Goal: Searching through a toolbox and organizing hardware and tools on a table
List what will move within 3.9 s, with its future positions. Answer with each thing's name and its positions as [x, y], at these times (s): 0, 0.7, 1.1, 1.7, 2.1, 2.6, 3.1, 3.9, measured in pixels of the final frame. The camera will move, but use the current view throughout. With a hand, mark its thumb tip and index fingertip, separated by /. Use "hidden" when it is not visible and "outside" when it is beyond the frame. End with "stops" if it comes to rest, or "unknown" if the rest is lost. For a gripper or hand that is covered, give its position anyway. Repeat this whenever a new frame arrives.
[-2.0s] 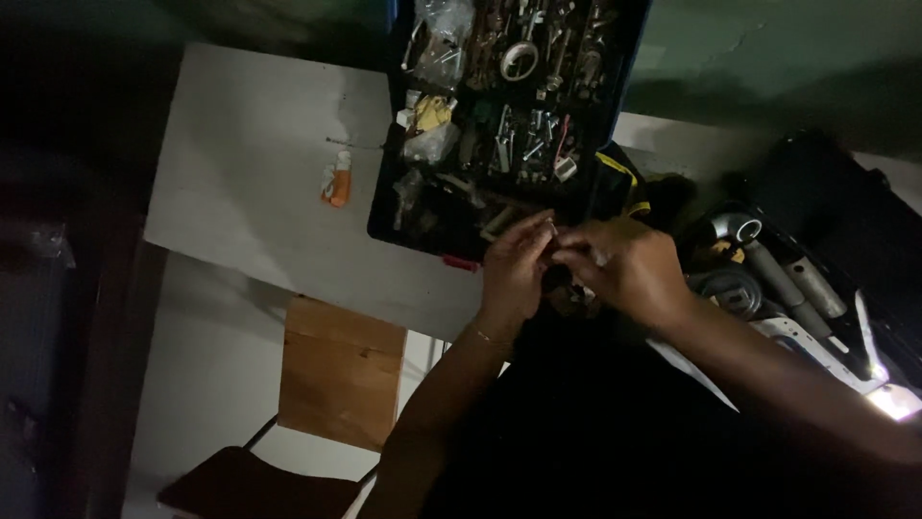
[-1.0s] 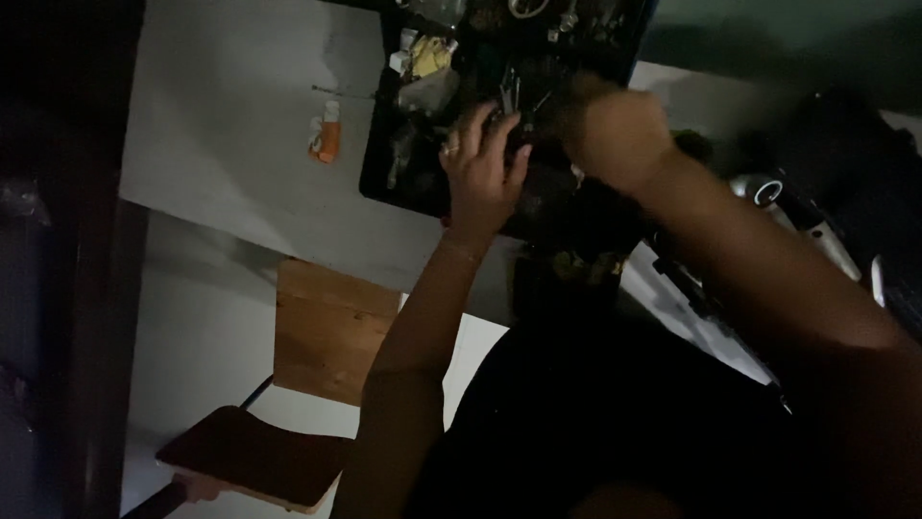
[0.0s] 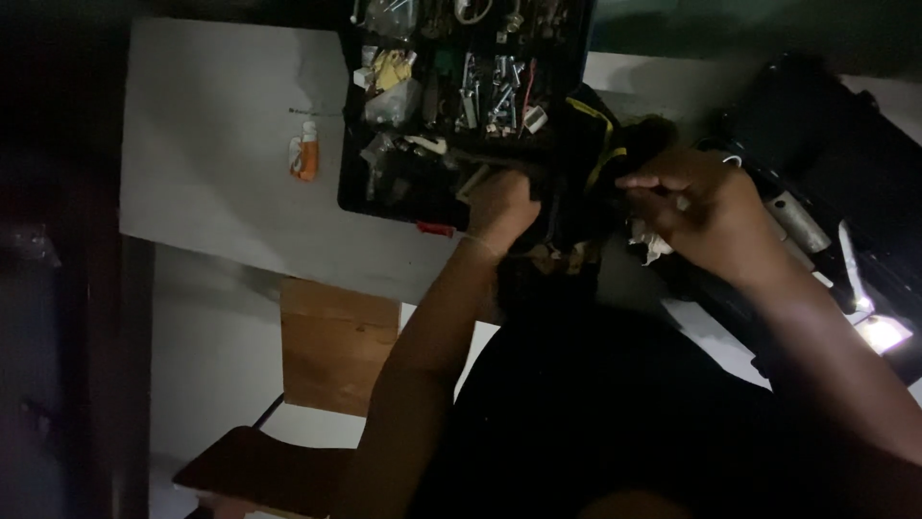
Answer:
crumpled white tissue: [651, 242] [589, 240] [561, 159] [573, 159] [581, 159] [591, 159] [646, 209] [660, 234]
thin metal screw: hidden [549, 213] [525, 111] hidden hidden hidden hidden hidden
left hand: [533, 200]/[522, 205] [548, 230]/[551, 219] [502, 131]/[500, 102] [531, 143]/[509, 115] [533, 137]/[509, 98] [530, 203]/[544, 186] [527, 182]/[528, 183] [540, 181]/[544, 180]
right hand: [637, 204]/[624, 185] [558, 207]/[555, 196] [529, 113]/[536, 101] [523, 84]/[535, 81] [552, 98]/[546, 85] [578, 109]/[561, 89] [642, 171]/[628, 149] [651, 200]/[637, 179]

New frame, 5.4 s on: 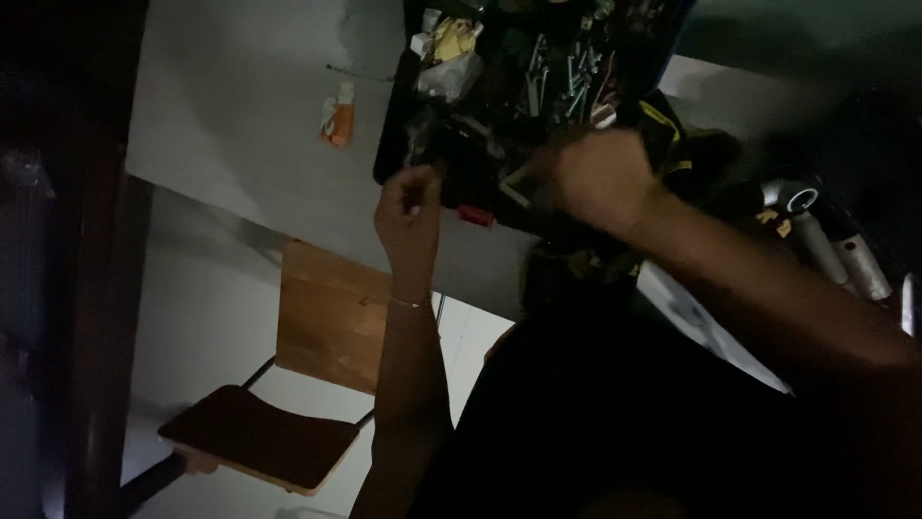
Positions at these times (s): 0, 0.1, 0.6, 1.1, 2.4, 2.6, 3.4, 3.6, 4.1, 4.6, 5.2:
crumpled white tissue: hidden hidden hidden hidden hidden hidden hidden hidden [595, 176] [590, 230] [579, 342]
L-shaped hex key: [513, 185] [513, 185] [551, 186] hidden hidden hidden hidden hidden [558, 205] stops
long metal screw: hidden hidden hidden hidden hidden hidden hidden hidden [554, 142] [543, 66] hidden
black tool piece: hidden hidden hidden hidden [357, 145] [351, 147] [342, 155] [346, 163] [399, 171] [417, 169] hidden
left hand: [440, 183]/[433, 171] [467, 204]/[455, 182] [468, 187]/[453, 172] [442, 156]/[430, 145] [355, 163]/[337, 151] [345, 166]/[327, 155] [335, 177]/[319, 167] [345, 181]/[328, 172] [402, 165]/[393, 149] [423, 172]/[411, 157] [492, 108]/[502, 100]
right hand: [567, 172]/[577, 181] [550, 202]/[566, 209] [588, 208]/[596, 216] [563, 195]/[557, 194] [519, 199]/[522, 205] [466, 203]/[416, 187] [454, 198]/[470, 187] [437, 171]/[459, 180] [563, 139]/[556, 122] [557, 69]/[565, 62] [579, 413]/[553, 378]

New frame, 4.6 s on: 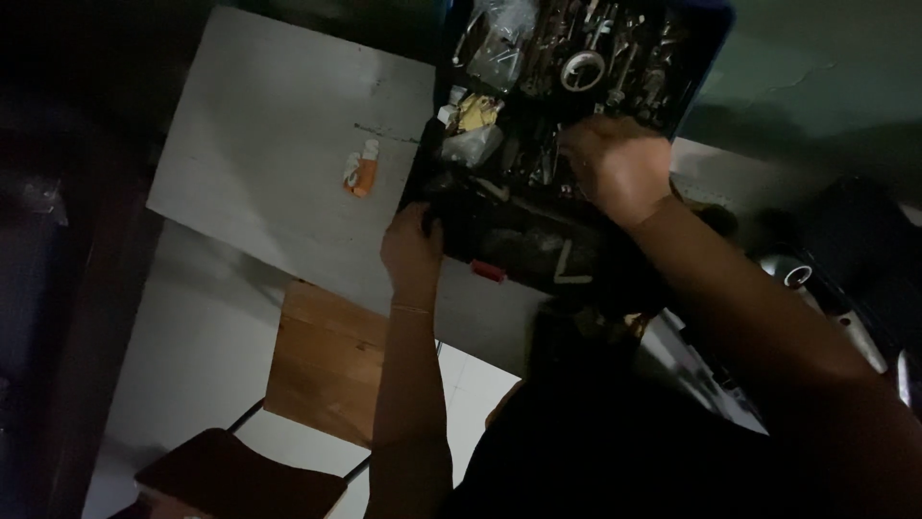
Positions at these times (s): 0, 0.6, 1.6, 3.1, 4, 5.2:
crumpled white tissue: [598, 300] [588, 418] hidden hidden [559, 290] hidden
left hand: [436, 222]/[426, 207] [509, 174]/[520, 169] [593, 210]/[576, 168] [623, 246]/[595, 183] [416, 231]/[408, 219] [440, 212]/[437, 212]
right hand: [571, 145]/[579, 140] [586, 491]/[562, 452] [611, 185]/[596, 145] [630, 200]/[656, 218] [522, 243]/[517, 234] [538, 245]/[565, 258]

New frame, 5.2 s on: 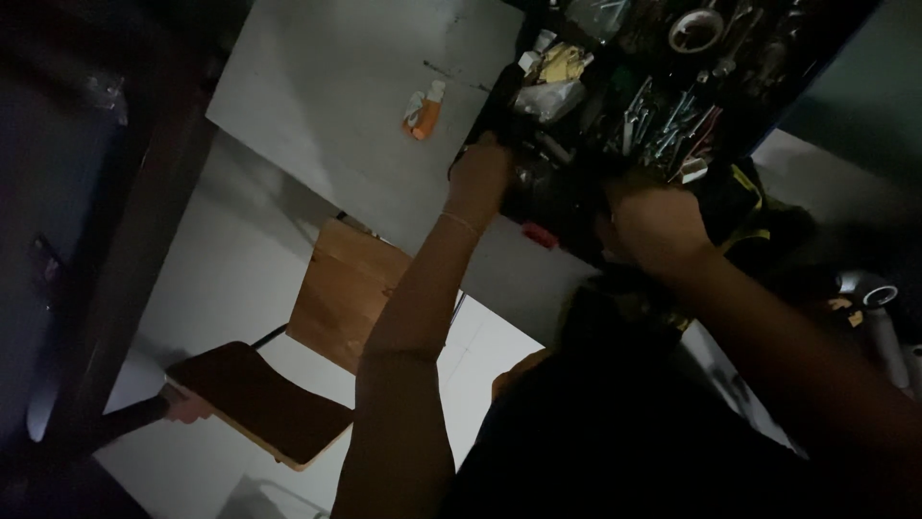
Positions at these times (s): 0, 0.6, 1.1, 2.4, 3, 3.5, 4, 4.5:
flat silver metal tool: hidden hidden hidden [619, 196] [832, 286] [910, 358] [902, 357] hidden
left hand: [498, 166]/[493, 166] [471, 164]/[470, 164] [498, 183]/[494, 192] [602, 209]/[593, 183] [736, 248]/[744, 220] [879, 380]/outside [861, 381]/outside [811, 361]/[867, 311]
right hand: [601, 213]/[629, 231] [527, 199]/[532, 206] [504, 236]/[533, 209] [655, 194]/[634, 171] [854, 309]/[857, 290] [904, 359]/outside [903, 393]/outside [921, 366]/[908, 352]

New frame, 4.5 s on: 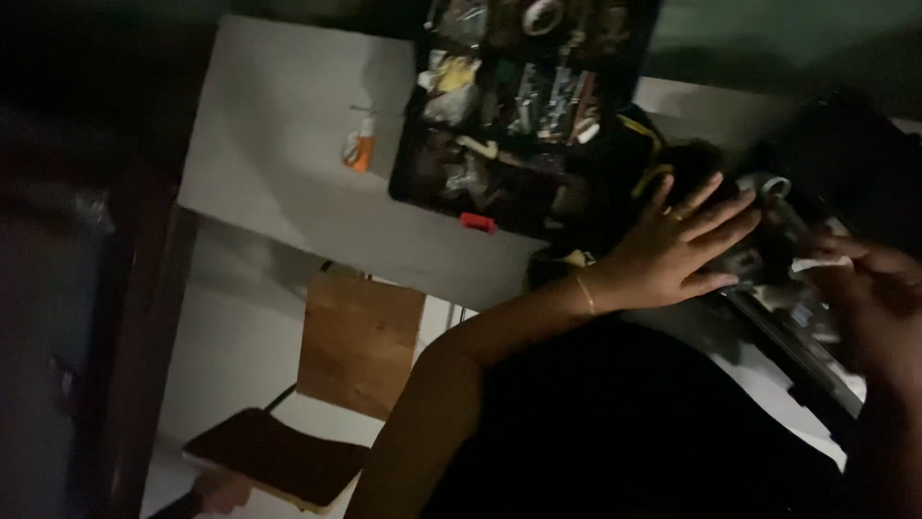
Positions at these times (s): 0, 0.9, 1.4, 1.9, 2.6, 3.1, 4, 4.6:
crumpled white tissue: [818, 264] [562, 218] [472, 221] [453, 210] [426, 196] [466, 171] [652, 154] [792, 183]
dark-handled hand tool: hidden hidden hidden hidden hidden hidden [600, 178] [755, 190]
small clear plastic bag: [464, 179] [429, 179] [413, 173] [405, 172] hidden hidden hidden [451, 192]
left hand: [733, 278]/[755, 217] [408, 186]/[412, 193] [393, 175]/[402, 171] [394, 168]/[392, 164] [408, 201]/[406, 212] [430, 193]/[426, 185] [617, 190]/[613, 161] [734, 249]/[749, 188]
right hand: [824, 253]/[813, 245] [566, 219]/[544, 214] [475, 212]/[463, 210] [434, 217]/[442, 214] [417, 201]/[420, 195] [450, 138]/[450, 137] [645, 165]/[634, 150] [763, 207]/[755, 173]

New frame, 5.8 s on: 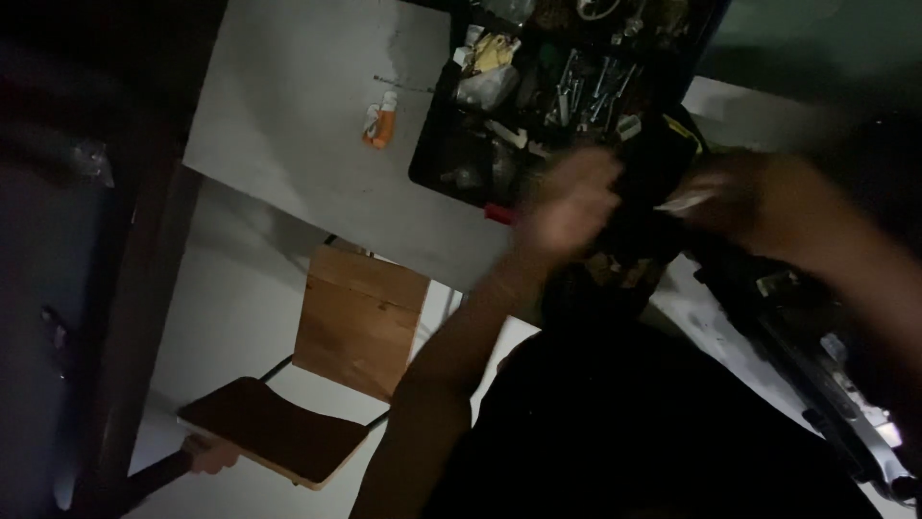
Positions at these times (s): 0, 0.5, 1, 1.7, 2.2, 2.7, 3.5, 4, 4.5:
crumpled white tissue: [684, 202] [620, 198] [567, 195] [503, 187] hidden hidden hidden [597, 137] [694, 194]
left hand: [605, 196]/[606, 159] [454, 145]/[456, 134] [487, 161]/[481, 149] [432, 159]/[439, 172] [438, 151]/[440, 154] [455, 148]/[448, 159] [518, 161]/[518, 149] [549, 169]/[551, 173] [571, 173]/[565, 173]
right hand: [691, 213]/[678, 195] [579, 216]/[590, 207] [601, 215]/[612, 211] [508, 185]/[504, 151] [481, 193]/[498, 184] [492, 187]/[498, 191] [599, 225]/[608, 219] [616, 141]/[588, 124] [682, 212]/[664, 186]

